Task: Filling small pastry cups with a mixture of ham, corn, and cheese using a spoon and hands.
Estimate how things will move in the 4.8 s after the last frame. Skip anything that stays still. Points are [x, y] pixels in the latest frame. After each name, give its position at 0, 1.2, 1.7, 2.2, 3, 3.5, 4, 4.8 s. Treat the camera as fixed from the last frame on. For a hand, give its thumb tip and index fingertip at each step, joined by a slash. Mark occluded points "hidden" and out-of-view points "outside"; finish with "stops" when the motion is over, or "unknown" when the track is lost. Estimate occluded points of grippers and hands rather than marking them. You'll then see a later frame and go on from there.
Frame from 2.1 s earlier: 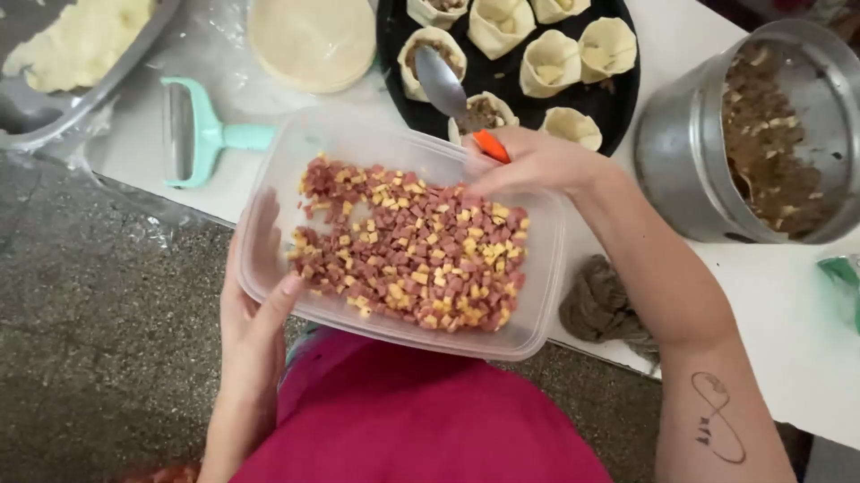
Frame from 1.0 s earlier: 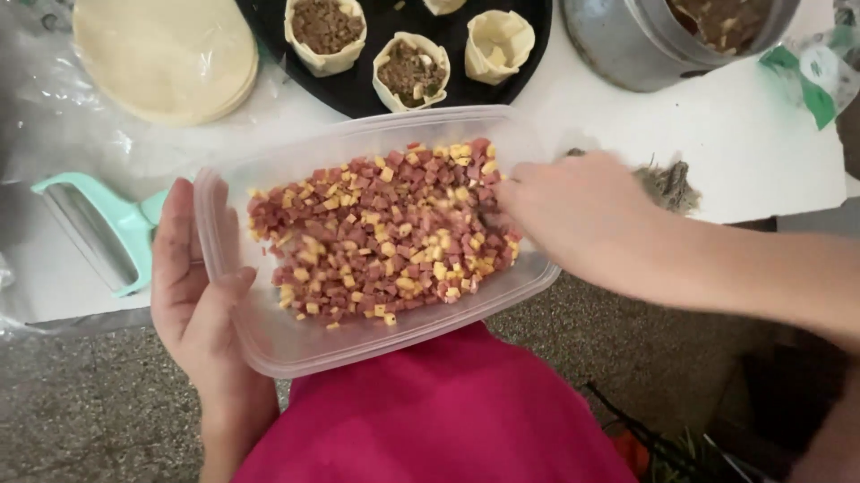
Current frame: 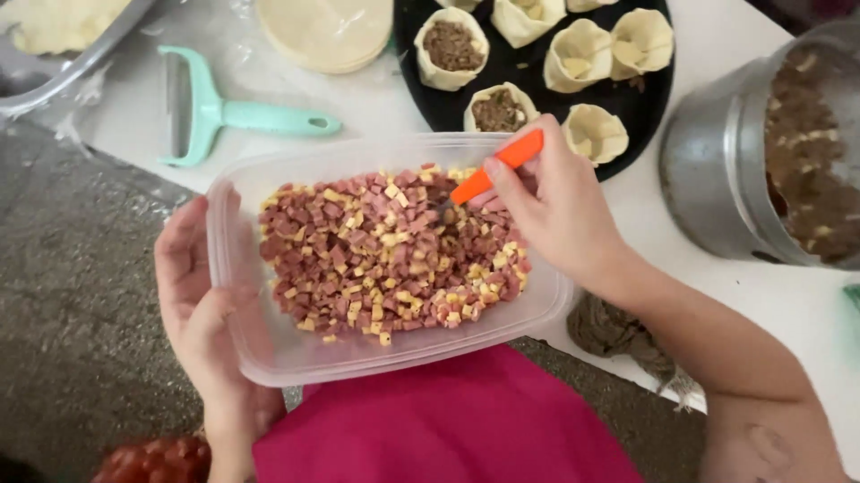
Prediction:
clear plastic container of diced ham and cheese: [391, 258] [465, 256] [459, 255] [471, 248] [475, 274] [650, 346] outside [792, 351]
metal spoon with orange handle: [478, 184] [747, 162] [686, 128] [552, 217] [644, 244] outside stops
gray-brown frayed rag: [623, 338] [623, 338] [623, 338] [623, 338] [623, 338] [680, 357] [814, 330] [814, 330]
metal pot of meat filling: [777, 154] [777, 154] [777, 154] [777, 154] [777, 154] [777, 154] outside [838, 161]
left hand: [239, 286]/[196, 209] [337, 204]/[337, 128] [334, 205]/[335, 136] [340, 204]/[347, 138] [350, 182]/[359, 135] unknown
right hand: [488, 164]/[506, 167] [791, 156]/[789, 157] [655, 141]/[678, 130] [539, 242]/[530, 259] [591, 258]/[600, 228] [641, 347]/[655, 317] outside outside

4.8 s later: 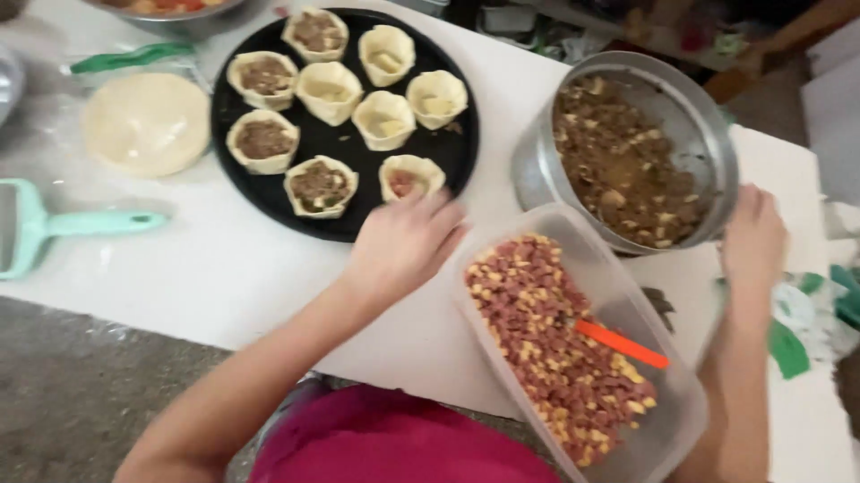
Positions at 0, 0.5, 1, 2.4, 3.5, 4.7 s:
clear plastic container of diced ham and cheese: [580, 349] [553, 358] [536, 361] [498, 374] stops
metal spoon with orange handle: [605, 337] [605, 337] [605, 337] [518, 340] [279, 421] [395, 477]
round black tray of pastry cups: [344, 123] [341, 127] [338, 231] [300, 223] stops
left hand: [460, 227]/[451, 228] [334, 259]/[343, 257] [225, 363]/[211, 339] [247, 304]/[261, 298] [236, 306]/[259, 271] [256, 322]/[280, 308]
right hand: [748, 197]/[740, 202] [669, 408]/[664, 381] outside/[607, 463] [540, 355]/[527, 324] outside outside/[478, 463]

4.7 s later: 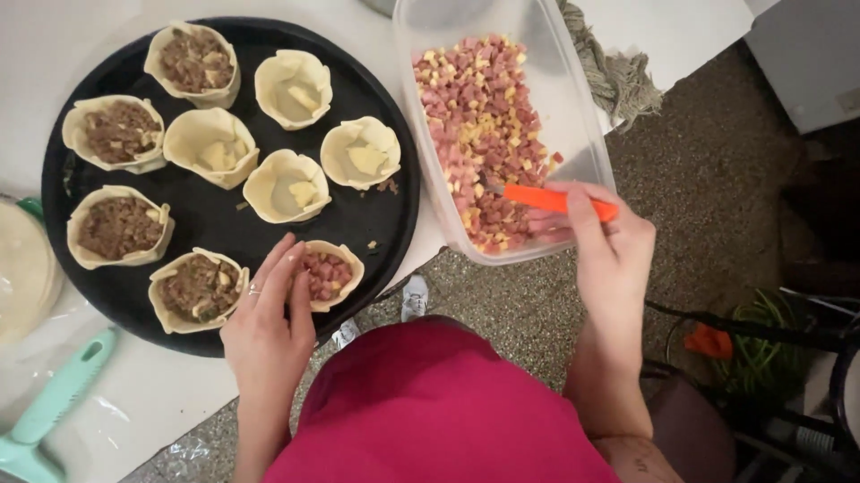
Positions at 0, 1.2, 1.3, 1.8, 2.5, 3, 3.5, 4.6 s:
metal spoon with orange handle: [527, 196] [428, 267] [384, 280] [408, 290] [525, 161] [590, 174] [455, 253] [372, 288]
left hand: [297, 275]/[302, 250] [236, 252]/[293, 225] [239, 254]/[295, 227] [276, 258]/[300, 228] [322, 261]/[316, 230] [295, 249]/[314, 225] [257, 246]/[306, 228] [252, 252]/[292, 229]
right hand: [574, 192]/[548, 183] [482, 262]/[456, 254] [423, 286]/[405, 274] [451, 340]/[433, 314] [575, 144]/[545, 148] [667, 172]/[631, 164] [511, 255]/[489, 242] [385, 301]/[376, 288]

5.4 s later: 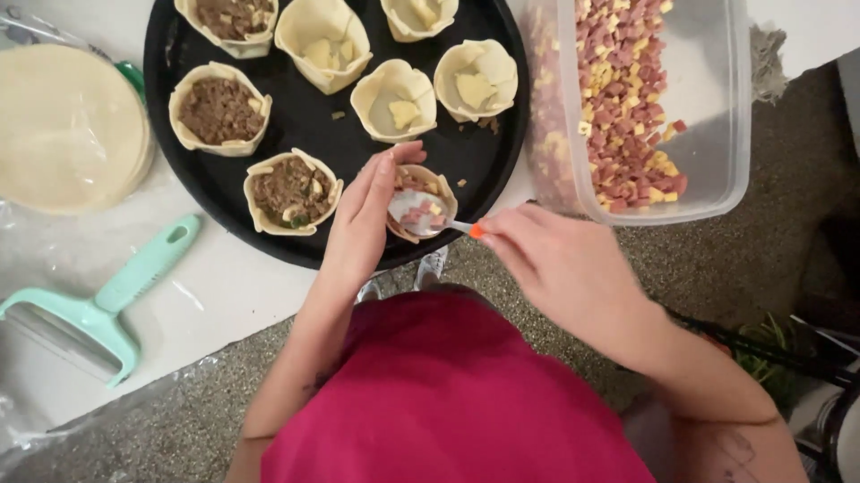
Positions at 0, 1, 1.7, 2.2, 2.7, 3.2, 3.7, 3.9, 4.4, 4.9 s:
metal spoon with orange handle: [470, 228] [673, 34] [668, 41] [664, 46] [697, 57] [612, 13] [394, 82] [394, 87] [472, 57] [612, 47]
left hand: [388, 166]/[424, 150] [414, 179]/[430, 166] [565, 202]/[583, 140] [499, 205]/[499, 160] [337, 97]/[307, 100] [301, 60]/[286, 75] [276, 53]/[279, 54] [341, 88]/[319, 69] [364, 106]/[337, 62] [306, 60]/[303, 57]
right hand: [487, 239]/[485, 238] [705, 49]/[679, 13] outside [664, 63]/[654, 54] [706, 62]/[689, 67] [606, 39]/[592, 37] [444, 90]/[424, 84] [435, 96]/[430, 89] [491, 45]/[489, 54] [610, 51]/[615, 51]

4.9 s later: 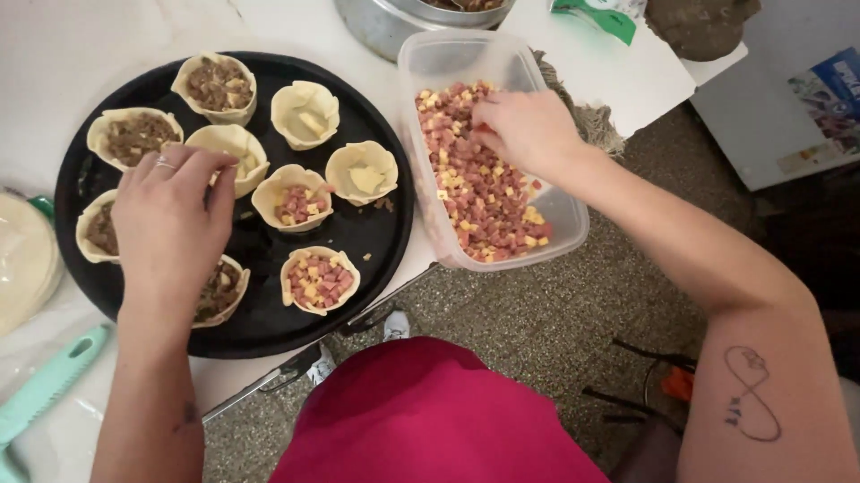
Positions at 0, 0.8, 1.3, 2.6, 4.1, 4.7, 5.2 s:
metal spoon with orange handle: [478, 129] [530, 120] [390, 110] [355, 149] [536, 104] [345, 163] [336, 183]
left hand: [226, 165]/[225, 164] [249, 168]/[245, 169] [205, 166]/[219, 157] [302, 203]/[291, 195] [263, 159]/[265, 150] [300, 202]/[290, 154] [299, 210]/[305, 198]
right hand: [477, 132]/[481, 131] [528, 126]/[529, 122] [386, 127]/[394, 117] [356, 141]/[382, 137] [541, 110]/[539, 108] [352, 169]/[354, 164] [342, 177]/[348, 171]

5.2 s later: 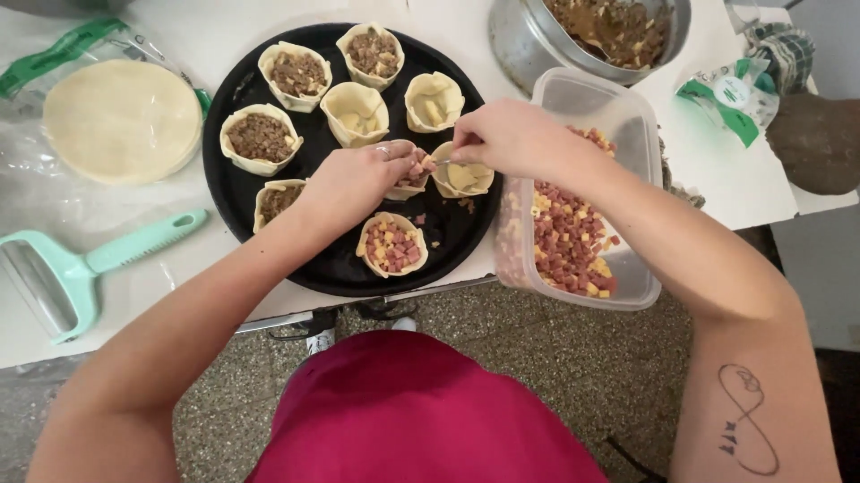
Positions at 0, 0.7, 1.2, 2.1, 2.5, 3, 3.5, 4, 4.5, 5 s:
metal spoon with orange handle: [446, 162] [486, 140] [411, 79] [588, 167] [597, 177] [676, 176] [549, 91] [389, 102] [396, 96] [403, 89]
left hand: [406, 173]/[413, 165] [390, 169]/[390, 149] [362, 166]/[370, 155] [546, 197]/[535, 155] [556, 196]/[543, 153] [451, 99]/[448, 83] [319, 39]/[332, 25] [352, 119]/[356, 118] [363, 104]/[365, 105] [373, 100]/[379, 102]
right hand: [455, 159]/[460, 156] [491, 142]/[494, 146] [416, 86]/[423, 85] [593, 181]/[599, 184] [598, 187]/[600, 190] [678, 184]/[672, 186] [560, 93]/[558, 97] [389, 100]/[408, 95] [416, 77]/[418, 97] [415, 84]/[436, 85]

